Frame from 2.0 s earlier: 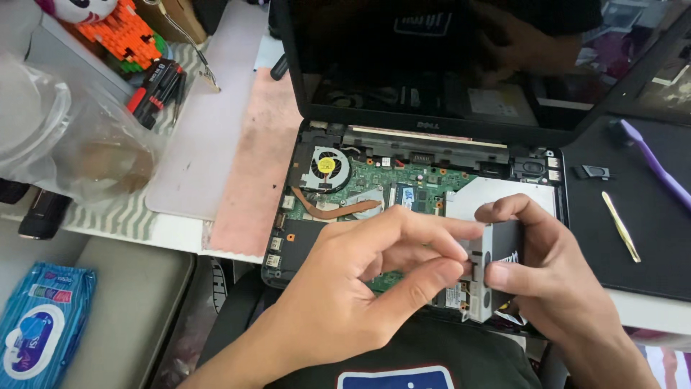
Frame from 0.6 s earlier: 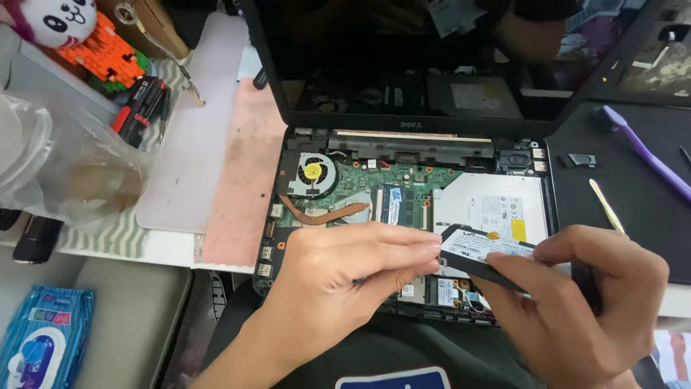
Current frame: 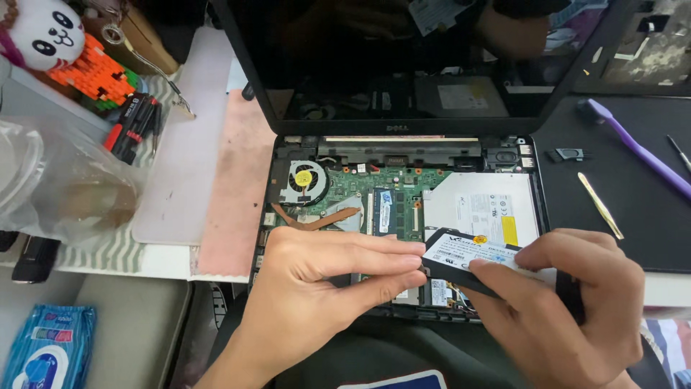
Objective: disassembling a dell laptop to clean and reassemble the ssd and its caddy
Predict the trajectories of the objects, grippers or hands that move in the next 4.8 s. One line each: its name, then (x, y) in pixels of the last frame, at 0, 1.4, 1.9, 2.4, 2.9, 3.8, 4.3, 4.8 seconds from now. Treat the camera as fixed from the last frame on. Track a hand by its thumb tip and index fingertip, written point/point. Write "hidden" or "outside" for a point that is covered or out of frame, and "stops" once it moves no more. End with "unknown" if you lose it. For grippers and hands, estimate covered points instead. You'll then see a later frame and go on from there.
black 2.5-inch SSD: (488, 263) (481, 257) (481, 257) (478, 264) (459, 302) (466, 304) (465, 278) (460, 252)
silver metal caddy bracket: hidden (431, 254) (432, 255) (427, 255) (417, 259) (440, 256) (436, 251) (432, 249)
left hand: (416, 281)/(418, 266) (425, 255)/(440, 244) (431, 260)/(441, 244) (432, 275)/(427, 238) (430, 269)/(441, 243) (445, 273)/(458, 231) (437, 260)/(440, 239) (436, 255)/(433, 237)
right hand: (470, 257)/(482, 262) (436, 249)/(478, 239) (431, 265)/(472, 245) (423, 274)/(462, 252) (467, 247)/(450, 254) (449, 253)/(441, 269) (471, 254)/(462, 255) (481, 240)/(480, 239)

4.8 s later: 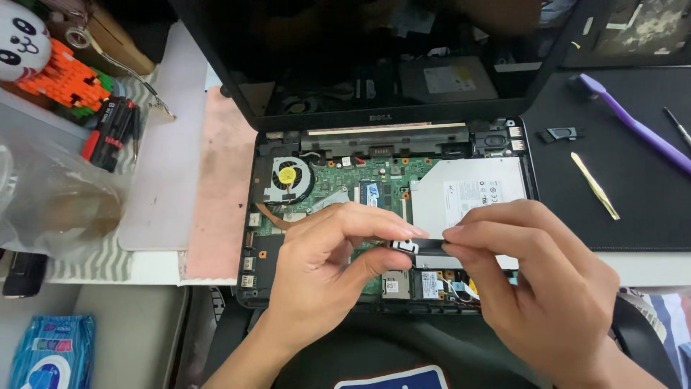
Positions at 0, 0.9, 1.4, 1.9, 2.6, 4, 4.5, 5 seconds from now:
black 2.5-inch SSD: (434, 247) (448, 250) (434, 246) (432, 249) (432, 268) (458, 236) (457, 219) (469, 221)
silver metal caddy bracket: (404, 246) (409, 241) (414, 245) (415, 254) (415, 271) (410, 234) (410, 229) (424, 236)
thin silver screwdriver: (680, 129) (680, 129) (680, 129) (680, 129) (680, 129) (680, 129) (593, 180) (526, 220)
left hand: (408, 253)/(405, 234) (414, 262)/(412, 228) (412, 258)/(420, 226) (417, 266)/(414, 248) (411, 284)/(414, 273) (407, 253)/(422, 221) (404, 250)/(415, 227) (411, 253)/(427, 232)
right hand: (456, 234)/(456, 232) (470, 223)/(473, 227) (443, 244)/(434, 233) (447, 254)/(440, 247) (451, 278)/(445, 273) outside (660, 150)/(657, 147) (535, 227)/(520, 201)

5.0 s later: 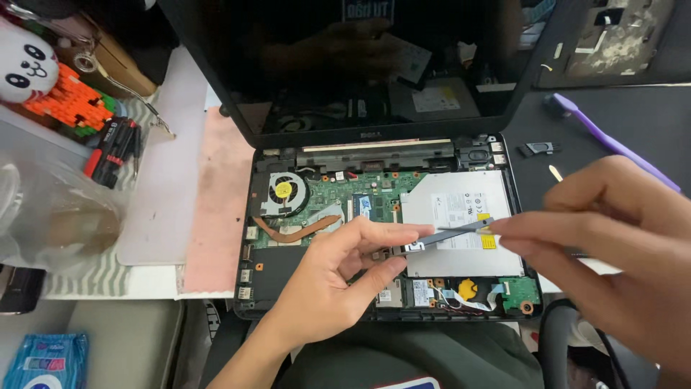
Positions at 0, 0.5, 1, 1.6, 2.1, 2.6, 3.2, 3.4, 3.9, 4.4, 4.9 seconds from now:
black 2.5-inch SSD: (451, 232) (454, 241) (444, 254) (441, 242) (440, 241) (435, 257) (264, 226) (114, 186) (25, 226) (48, 196) (395, 204)
silver metal caddy bracket: (410, 247) (414, 259) (414, 260) (405, 242) (398, 235) (395, 243) (258, 170) (70, 123) outside outside (345, 210)
thin silver screwdriver: (497, 230) (532, 247) (519, 262) (446, 217) (431, 196) (426, 203) (513, 113) (420, 132) (215, 215) (198, 220) (329, 219)
left hand: (398, 264)/(413, 243) (405, 270)/(425, 254) (413, 272)/(437, 248) (401, 260)/(414, 229) (398, 257)/(409, 223) (394, 263)/(407, 225) (249, 183)/(239, 142) (34, 147)/(81, 122) outside/(1, 141) (7, 196)/outside (360, 219)/(348, 204)
right hand: (511, 237)/(496, 214) (496, 244)/(469, 239) (461, 245)/(485, 250) (455, 216)/(453, 215) (434, 207)/(444, 197) (418, 206)/(439, 211) (440, 120)/(484, 125) (363, 143)/(392, 145) (234, 216)/(243, 193) (232, 215)/(239, 218) (481, 170)/(468, 175)

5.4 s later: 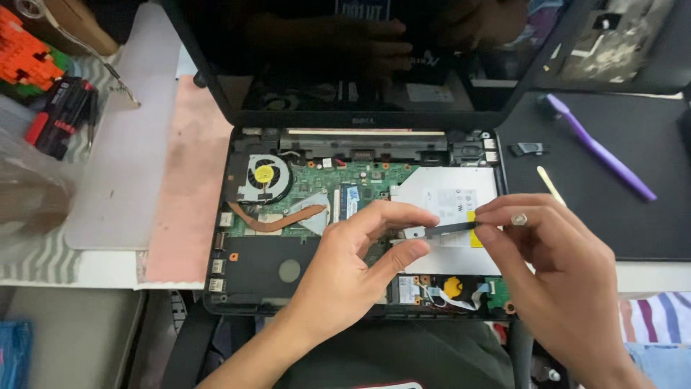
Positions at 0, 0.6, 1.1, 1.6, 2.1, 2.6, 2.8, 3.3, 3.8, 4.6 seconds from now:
black 2.5-inch SSD: (450, 229) (436, 224) (408, 227) (400, 217) (389, 231) (393, 235) (391, 236) (395, 234) hidden hidden
silver metal caddy bracket: (410, 233) (404, 229) (394, 231) (389, 234) (375, 238) (381, 239) (379, 239) (381, 238) hidden hidden
thin silver screwdriver: (519, 219) (491, 238) (429, 252) (425, 243) (421, 252) (435, 265) (439, 259) (448, 250) (429, 261) (435, 264)
left hand: (424, 243)/(431, 219) (410, 240)/(425, 215) (405, 241)/(416, 204) (400, 244)/(407, 197) (394, 246)/(389, 218) (389, 244)/(397, 232) (389, 246)/(394, 235) (387, 246)/(393, 231) (392, 249)/(398, 232) (385, 254)/(393, 231)
right hand: (486, 228)/(485, 232) (466, 230)/(465, 229) (435, 235)/(418, 226) (425, 231)/(424, 224) (422, 231)/(415, 216) (432, 237)/(418, 225) (425, 240)/(418, 225) (421, 240)/(424, 228) (425, 241)/(416, 226) (413, 238)/(415, 231)

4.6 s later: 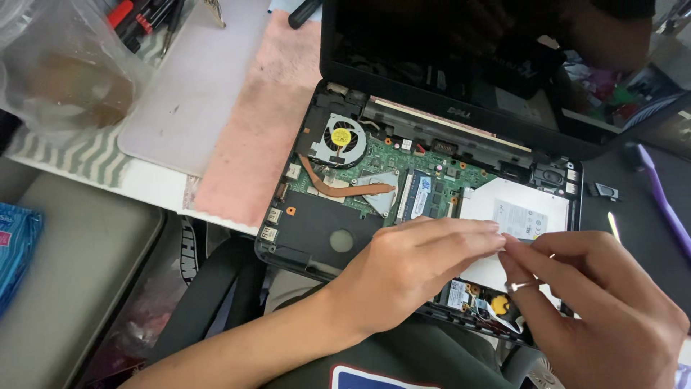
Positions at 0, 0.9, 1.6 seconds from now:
black 2.5-inch SSD: hidden (539, 238) (523, 239)
thin silver screwdriver: (526, 284) (517, 302) (542, 298)

